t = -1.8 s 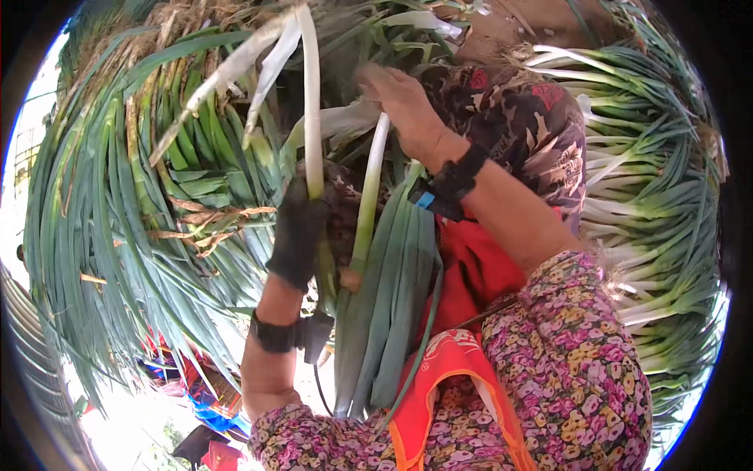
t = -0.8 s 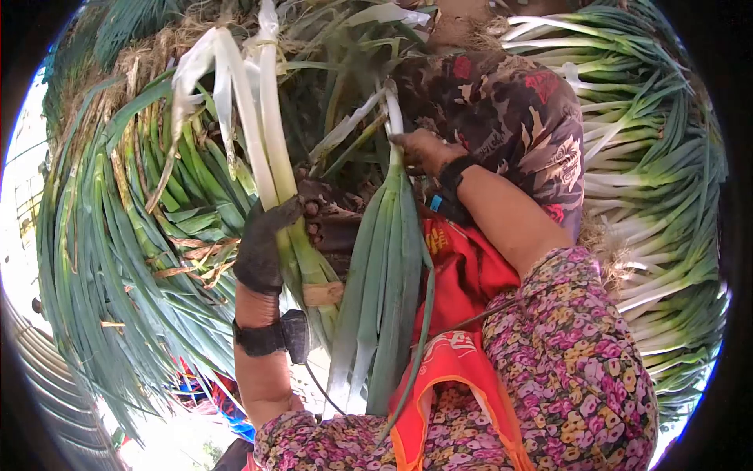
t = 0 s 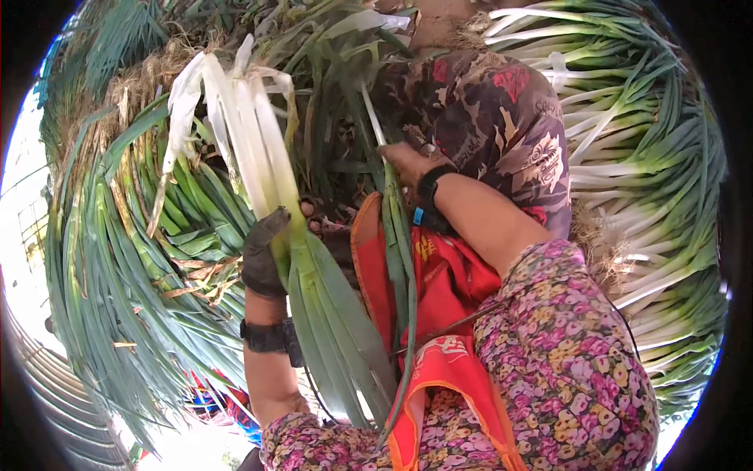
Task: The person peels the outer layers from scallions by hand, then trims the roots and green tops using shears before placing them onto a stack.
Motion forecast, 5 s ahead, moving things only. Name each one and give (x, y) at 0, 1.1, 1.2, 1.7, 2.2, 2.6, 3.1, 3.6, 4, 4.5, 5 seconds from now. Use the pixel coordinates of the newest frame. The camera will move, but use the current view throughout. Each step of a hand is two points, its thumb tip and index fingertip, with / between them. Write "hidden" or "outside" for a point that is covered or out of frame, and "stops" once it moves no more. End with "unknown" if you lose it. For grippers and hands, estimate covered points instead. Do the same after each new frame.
bunch of scallions: (288, 224) (154, 327) (146, 368) (241, 354) (271, 324) (282, 327) (295, 334) (300, 332) (318, 318) (313, 317) (309, 281)
left hand: (278, 212)/(298, 205) (158, 293)/(168, 244) (143, 335)/(154, 279) (272, 373)/(287, 331) (299, 356)/(312, 329) (301, 344)/(314, 309) (323, 376)/(345, 333) (325, 361)/(343, 330) (343, 360)/(362, 319) (340, 358)/(344, 329) (321, 328)/(323, 313)
right hand: (388, 142)/(391, 150) (248, 222)/(253, 189) (229, 165)/(249, 83) (148, 150)/(142, 137) outside (240, 117)/(204, 59) (203, 132)/(199, 118) (218, 142)/(190, 81) (153, 250)/(99, 197) outside (327, 286)/(253, 317)

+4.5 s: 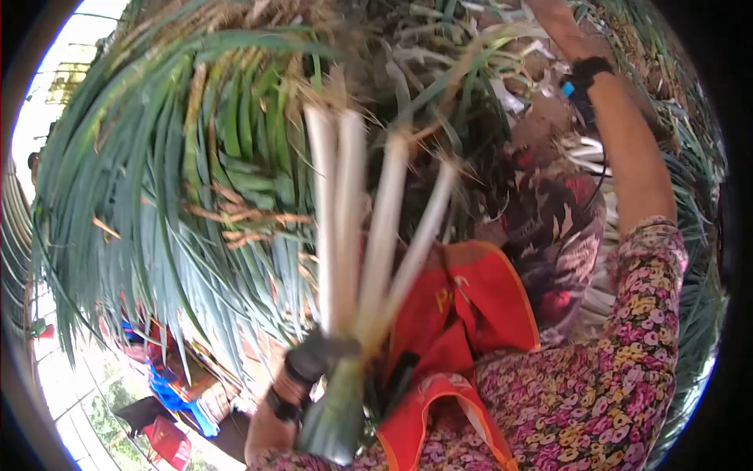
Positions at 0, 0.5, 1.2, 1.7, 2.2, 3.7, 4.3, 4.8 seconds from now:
bunch of scallions: (351, 312) (375, 277) (600, 238) (651, 224) (635, 234) hidden hidden hidden
metal nozzle tool with hose: hidden hidden (558, 270) (558, 270) (558, 270) (616, 200) (336, 159) (334, 170)
scallion: hidden hidden hidden hidden hidden (188, 127) (244, 151) (255, 142)
left hand: (355, 362)/(368, 336) (355, 325)/(356, 313) unknown
right hand: (526, 3)/outside (435, 286)/(381, 282) unknown

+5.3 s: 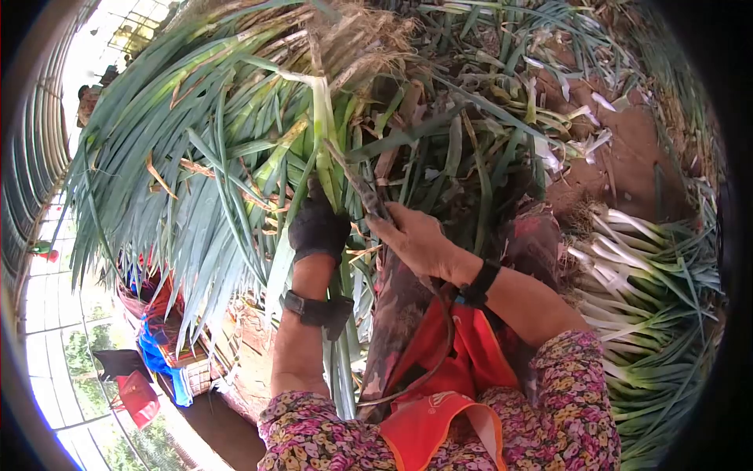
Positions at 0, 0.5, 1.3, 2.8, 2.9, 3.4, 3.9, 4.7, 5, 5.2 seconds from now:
metal nozzle tool with hose: (372, 200) (356, 182) (341, 188) (362, 210) (360, 206) (361, 223) (357, 228) (362, 239) (354, 188) (363, 213)
scallion: (327, 171) (330, 224) (333, 271) (430, 332) stops
scallion: hidden hidden hidden (276, 154) (273, 160) (301, 204) (314, 211) (322, 218) (324, 240) (331, 261)
left hand: (347, 212)/(309, 178) (350, 269)/(308, 235) (346, 343)/(331, 303) (268, 176)/(267, 159) (264, 170)/(261, 153) (310, 196)/(306, 200) (320, 208)/(320, 205) (329, 219)/(314, 201) (334, 261)/(322, 243) (338, 280)/(327, 259)
right hand: (373, 218)/(384, 221) (354, 202)/(373, 208) (337, 200)/(351, 219) (371, 224)/(377, 242) (369, 221)/(378, 240) (370, 250)/(371, 250) (359, 245)/(370, 253) (362, 259)/(370, 256) (352, 205)/(364, 218) (361, 231)/(373, 241)

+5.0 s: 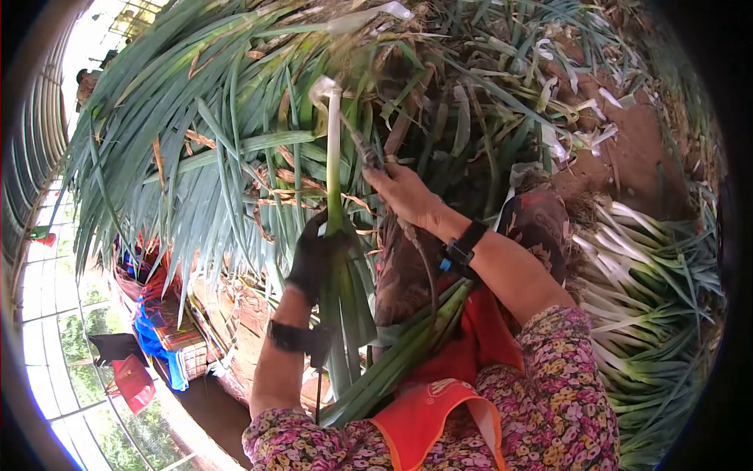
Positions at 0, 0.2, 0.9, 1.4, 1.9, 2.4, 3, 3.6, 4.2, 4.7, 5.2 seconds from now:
metal nozzle tool with hose: (371, 157) (380, 182) (365, 186) (374, 177) (385, 236) (378, 222) (365, 141) (367, 202) (378, 103) (432, 139) (424, 138)
scallion: (335, 212) (341, 234) (331, 271) (306, 200) (324, 195) (326, 188) (331, 225) (325, 227) (375, 241) (442, 270) (442, 270)
left hand: (345, 233)/(332, 215) (348, 254)/(336, 233) (330, 299)/(335, 277) (309, 215)/(313, 194) (328, 193)/(316, 179) (329, 196)/(320, 176) (332, 247)/(327, 220) (324, 243)/(322, 217) (376, 281)/(375, 244) (349, 136)/(350, 129) (282, 64)/(263, 54)
right hand: (368, 173)/(377, 190) (377, 200)/(387, 213) (364, 200)/(374, 211) (384, 204)/(383, 217) (394, 259)/(399, 260) (380, 237)/(386, 237) (361, 158)/(371, 175) (366, 219)/(378, 223) (388, 117)/(383, 143) (435, 160)/(433, 178) (435, 164)/(425, 177)

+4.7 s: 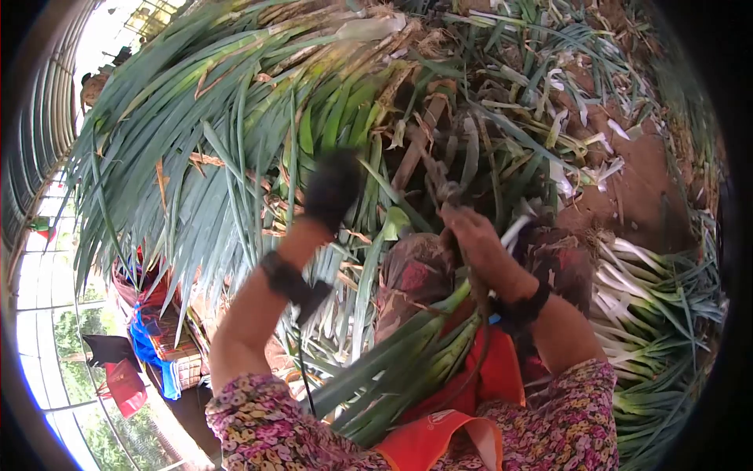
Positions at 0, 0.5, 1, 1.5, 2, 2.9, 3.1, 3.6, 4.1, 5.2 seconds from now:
metal nozzle tool with hose: (445, 191) (437, 190) (433, 181) (462, 166) (431, 161) (394, 227) (394, 209) (381, 185) (383, 278) (361, 193)
scallion: hidden hidden (298, 80) (292, 89) (316, 99) (340, 182) (341, 181) (336, 242) (324, 240) (321, 287)
left hand: (358, 176)/(360, 168) (292, 88)/(273, 76) (311, 92)/(299, 90) (308, 82)/(295, 80) (333, 100)/(313, 94) (355, 179)/(335, 174) (357, 179)/(333, 175) (347, 250)/(335, 240) (332, 244)/(315, 218) (320, 312)/(321, 289)
right hand: (446, 214)/(442, 230) (447, 222)/(435, 232) (442, 216)/(428, 213) (468, 189)/(441, 188) (437, 188)/(426, 207) (393, 244)/(405, 244) (394, 227)/(404, 231) (378, 207)/(383, 215) (382, 302)/(392, 296) (355, 218)/(373, 231)

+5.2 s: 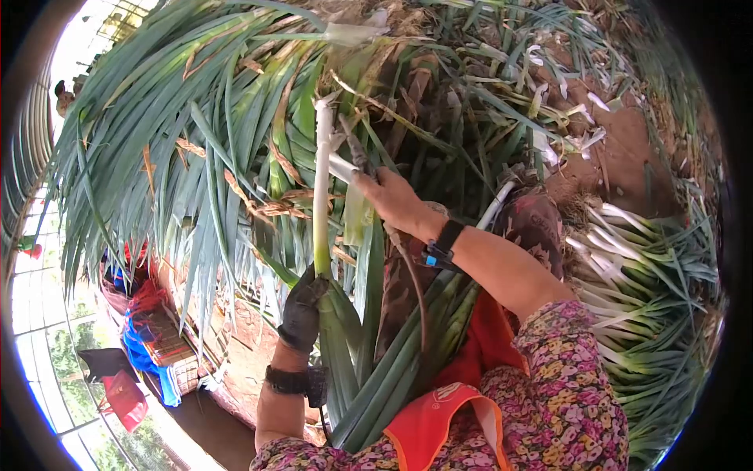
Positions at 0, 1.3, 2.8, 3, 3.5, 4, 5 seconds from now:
scallion: (465, 304) (465, 304) (442, 269) (449, 266) (408, 233) (344, 297) (354, 309)
scallion: (447, 288) (447, 288) (454, 245) (458, 246) (411, 225) (339, 295) (348, 307)
scallion: (321, 259) (414, 232) (450, 221) (453, 225) (418, 227) (350, 292) (353, 307)
left hand: (323, 285)/(321, 263) (421, 241)/(419, 213) (481, 214)/(472, 199) (481, 231)/(467, 186) (435, 270)/(432, 205) (367, 373)/(348, 326) (373, 371)/(369, 335)
right hand: (355, 180)/(372, 196) (577, 237)/(577, 222) (475, 191)/(476, 191) (488, 179)/(480, 181) (507, 132)/(546, 115) (608, 102)/(615, 99) (546, 112)/(563, 80)

